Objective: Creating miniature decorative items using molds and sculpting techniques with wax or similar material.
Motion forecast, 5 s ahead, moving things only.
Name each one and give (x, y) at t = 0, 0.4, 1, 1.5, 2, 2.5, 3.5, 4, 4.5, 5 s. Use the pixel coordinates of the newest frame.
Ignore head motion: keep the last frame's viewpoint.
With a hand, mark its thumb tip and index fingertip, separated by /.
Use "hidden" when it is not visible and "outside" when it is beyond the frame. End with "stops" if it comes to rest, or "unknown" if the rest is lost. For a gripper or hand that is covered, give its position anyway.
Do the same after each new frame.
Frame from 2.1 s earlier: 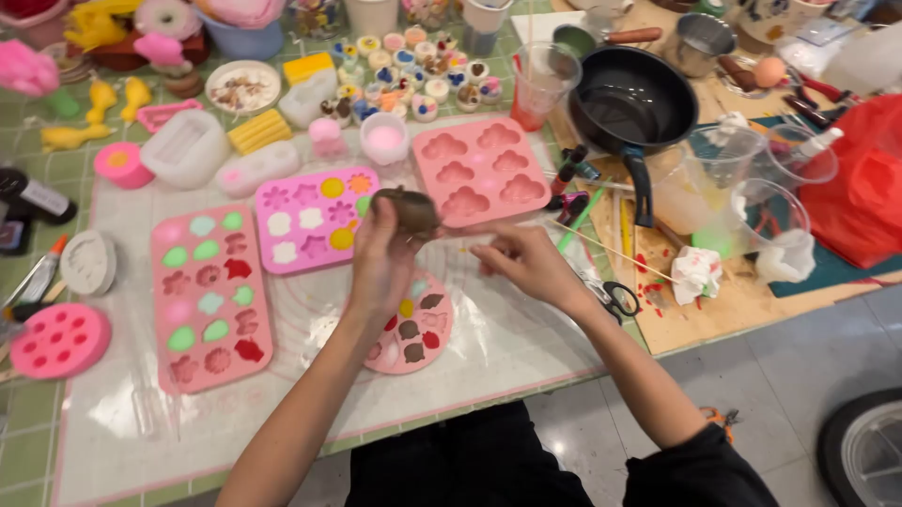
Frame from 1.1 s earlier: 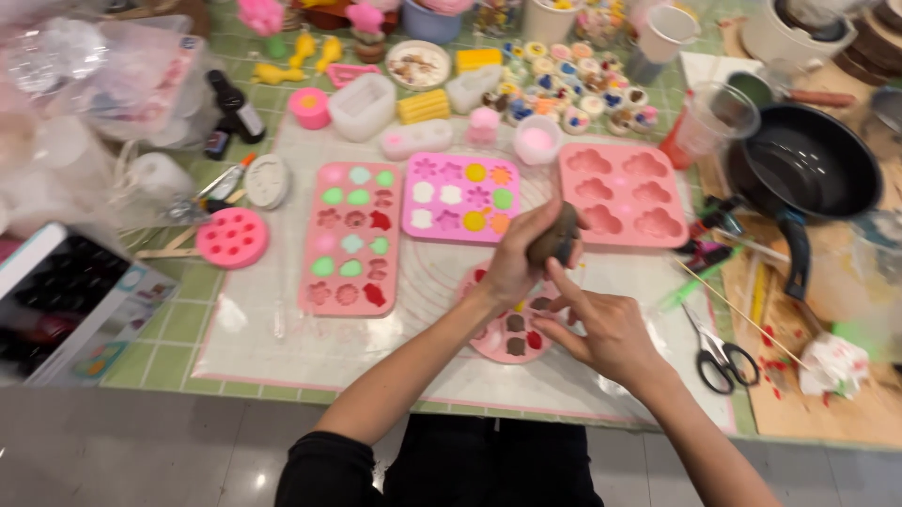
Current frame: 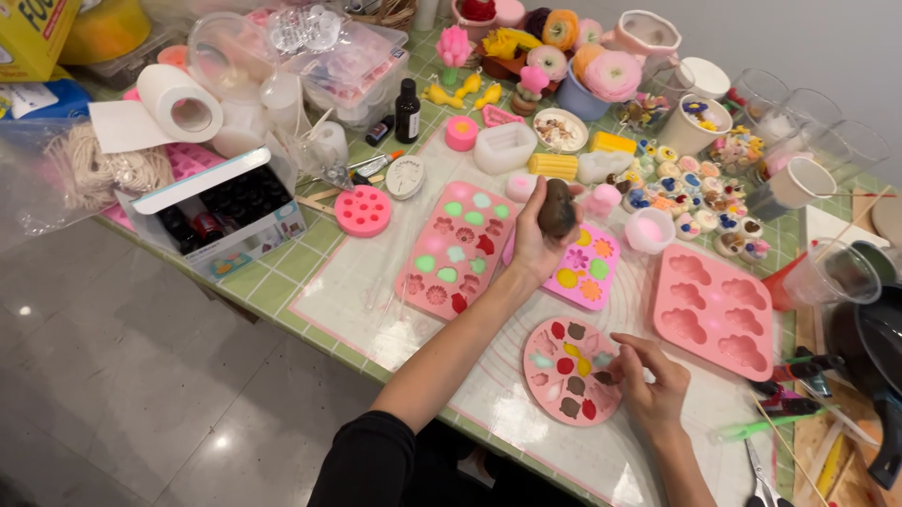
dark brown wax figure: (557, 208) (554, 197) (532, 191) (562, 229) (629, 330) (655, 340) (675, 329) (667, 329) (661, 329) (709, 311)
left hand: (538, 178)/(580, 197) (598, 215)/(570, 169) (574, 189)/(538, 158) (613, 230)/(559, 203) (642, 307)/(635, 297) (658, 318)/(669, 306) (656, 308)/(682, 307) (643, 319)/(672, 309) (639, 321)/(670, 308) (649, 324)/(675, 275)
right hand: (626, 347)/(617, 336) (623, 346)/(613, 335) (627, 342)/(616, 333) (625, 341)/(610, 333) (598, 378)/(661, 305) (659, 350)/(637, 316) (662, 338)/(682, 311) (652, 339)/(680, 308) (646, 340)/(676, 310) (706, 335)/(731, 308)

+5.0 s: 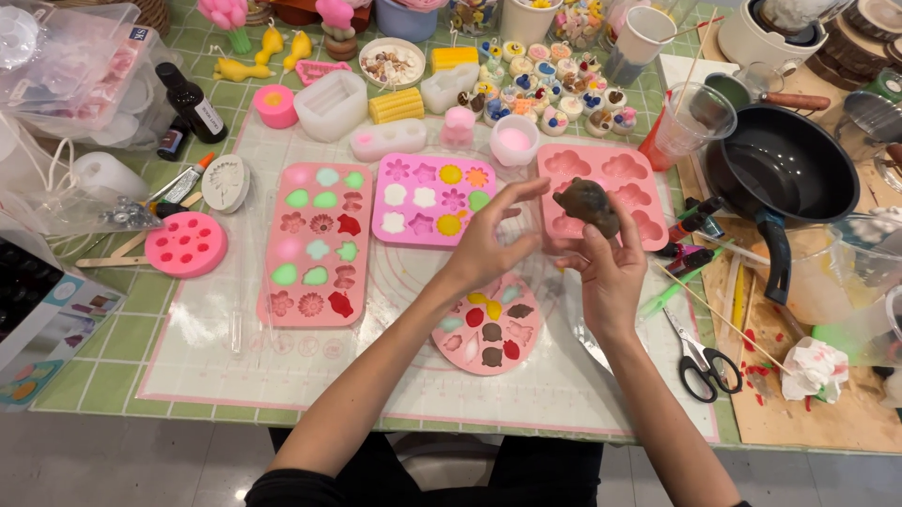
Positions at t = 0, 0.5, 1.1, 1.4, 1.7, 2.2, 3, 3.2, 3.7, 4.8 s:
dark brown wax figure: (588, 206) (556, 216) (553, 218) (558, 230) (556, 230) (558, 235) (544, 249) (548, 250) (562, 248) (618, 307)
left hand: (535, 243)/(543, 181) (531, 214)/(539, 190) (527, 213)/(541, 190) (530, 216)/(542, 200) (522, 202)/(530, 192) (508, 189)/(518, 205) (208, 147)/(208, 144) (178, 190)/(168, 178) (166, 179)/(151, 149) (671, 256)/(670, 242)
right hand: (591, 232)/(607, 194) (585, 231)/(574, 196) (576, 238)/(555, 206) (594, 228)/(555, 217) (586, 224)/(544, 213) (587, 223)/(541, 213) (572, 257)/(539, 224) (591, 244)/(543, 226) (590, 254)/(546, 230) (590, 312)/(616, 279)

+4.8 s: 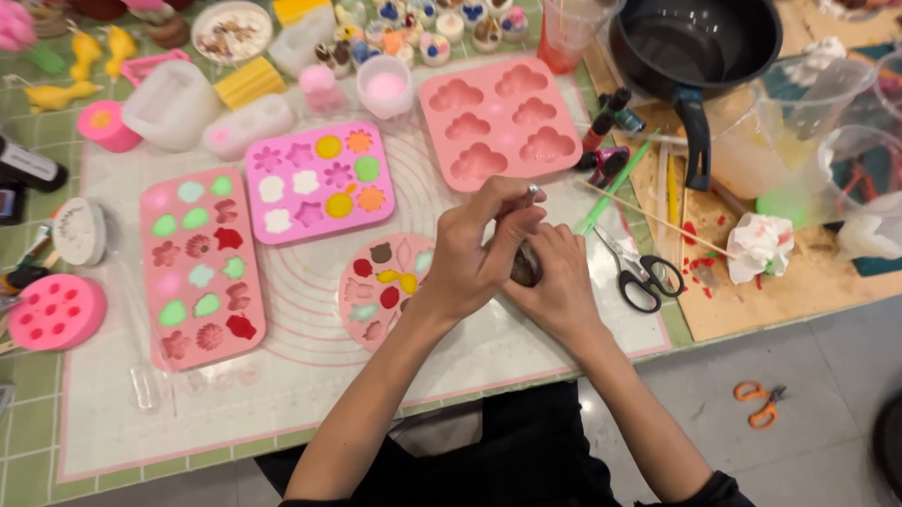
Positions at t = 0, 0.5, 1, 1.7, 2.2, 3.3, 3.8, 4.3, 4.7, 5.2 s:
dark brown wax figure: (524, 263) (527, 266) (527, 267) (502, 262) (503, 265) (508, 268) stops
silver metal craft knife: (521, 201) (534, 212) (536, 214) (473, 209) (470, 210) (494, 208) (497, 202) (500, 189) (502, 187) (506, 184)
left hand: (533, 210)/(529, 195) (546, 221)/(540, 201) (546, 224)/(544, 204) (478, 197)/(478, 183) (467, 193)/(472, 178) (504, 197)/(501, 183) (509, 197)/(504, 181) (506, 194)/(505, 180) (512, 194)/(509, 183) (514, 193)/(512, 181)
right hand: (498, 276)/(514, 235) (501, 272)/(511, 239) (495, 282)/(514, 235) (517, 251)/(508, 236) (535, 242)/(520, 226) (533, 243)/(517, 225) (530, 246)/(513, 226) stops

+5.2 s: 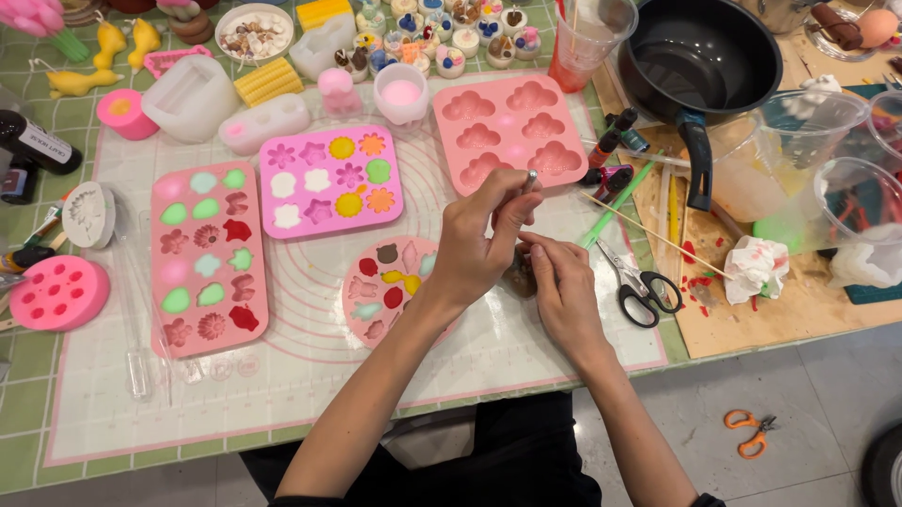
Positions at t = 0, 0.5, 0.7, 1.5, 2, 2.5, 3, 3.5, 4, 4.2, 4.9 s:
dark brown wax figure: (520, 272) (520, 275) (519, 275) (524, 282) (524, 282) (524, 282) (524, 282) (524, 282) (495, 113) (483, 116) (517, 141)
silver metal craft knife: (526, 187) (532, 189) (533, 189) (531, 195) hidden hidden hidden hidden (405, 125) (394, 128) (477, 198)
left hand: (533, 196)/(531, 185) (536, 197)/(530, 190) (535, 197)/(530, 191) (535, 202)/(531, 200) (525, 206)/(532, 201) (525, 216)/(532, 209) (526, 222)/(532, 214) (523, 221)/(530, 205) (356, 109)/(380, 115) (346, 114)/(371, 117) (475, 210)/(456, 212)
right hand: (536, 248)/(521, 234) (533, 250)/(521, 238) (533, 251)/(521, 238) (566, 217)/(557, 180) (522, 184)/(502, 179) (526, 193)/(506, 189) (527, 199)/(508, 195) (521, 204)/(502, 195) (486, 214)/(525, 95) (469, 172)/(477, 100) (548, 145)/(508, 134)

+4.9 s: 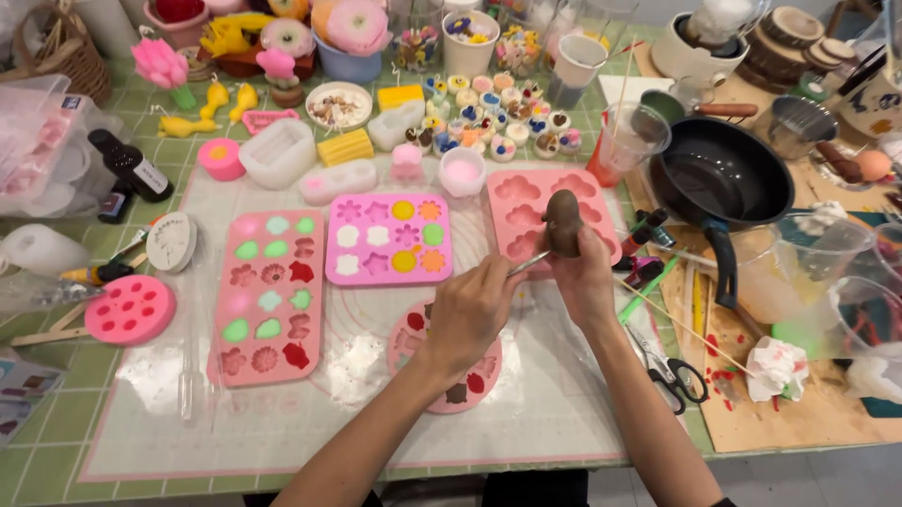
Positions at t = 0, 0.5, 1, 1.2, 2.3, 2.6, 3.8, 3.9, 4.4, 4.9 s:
dark brown wax figure: (562, 223) (554, 228) (559, 235) (563, 236) (562, 231) (531, 242) (494, 273) (493, 275) (482, 274) (499, 268)
silver metal craft knife: (523, 266) (528, 270) (534, 278) (538, 278) (478, 267) (405, 248) (122, 269) stops
left hand: (522, 276)/(505, 276) (522, 276)/(515, 286) (535, 286)/(522, 288) (536, 290)/(521, 297) (469, 249)/(490, 226) (445, 234)/(452, 219) (40, 281)/(54, 246) (39, 273)/(54, 239) (605, 293)/(622, 289) (679, 332)/(677, 336)
right hand: (588, 229)/(550, 216) (570, 234)/(534, 228) (572, 237)/(540, 246) (569, 232)/(548, 238) (536, 240)/(570, 206) (513, 256)/(534, 224) (497, 278)/(485, 264) (498, 275)/(482, 265) (486, 280)/(476, 278) (504, 266)/(483, 268)

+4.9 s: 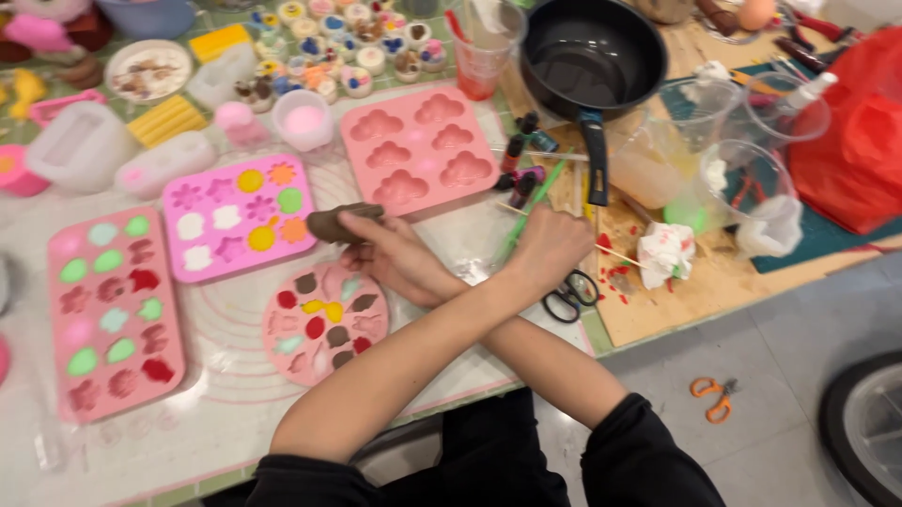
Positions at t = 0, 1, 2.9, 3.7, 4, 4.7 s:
dark brown wax figure: (342, 224) (373, 237) (374, 240) (405, 254) (405, 254) (384, 254)
left hand: (572, 240)/(571, 244) (513, 267)/(518, 267) outside unknown
right hand: (352, 220)/(337, 225) (376, 231)/(365, 230) (374, 246)/(364, 234) (406, 258)/(392, 247) (408, 260)/(393, 249) (390, 262)/(379, 250)

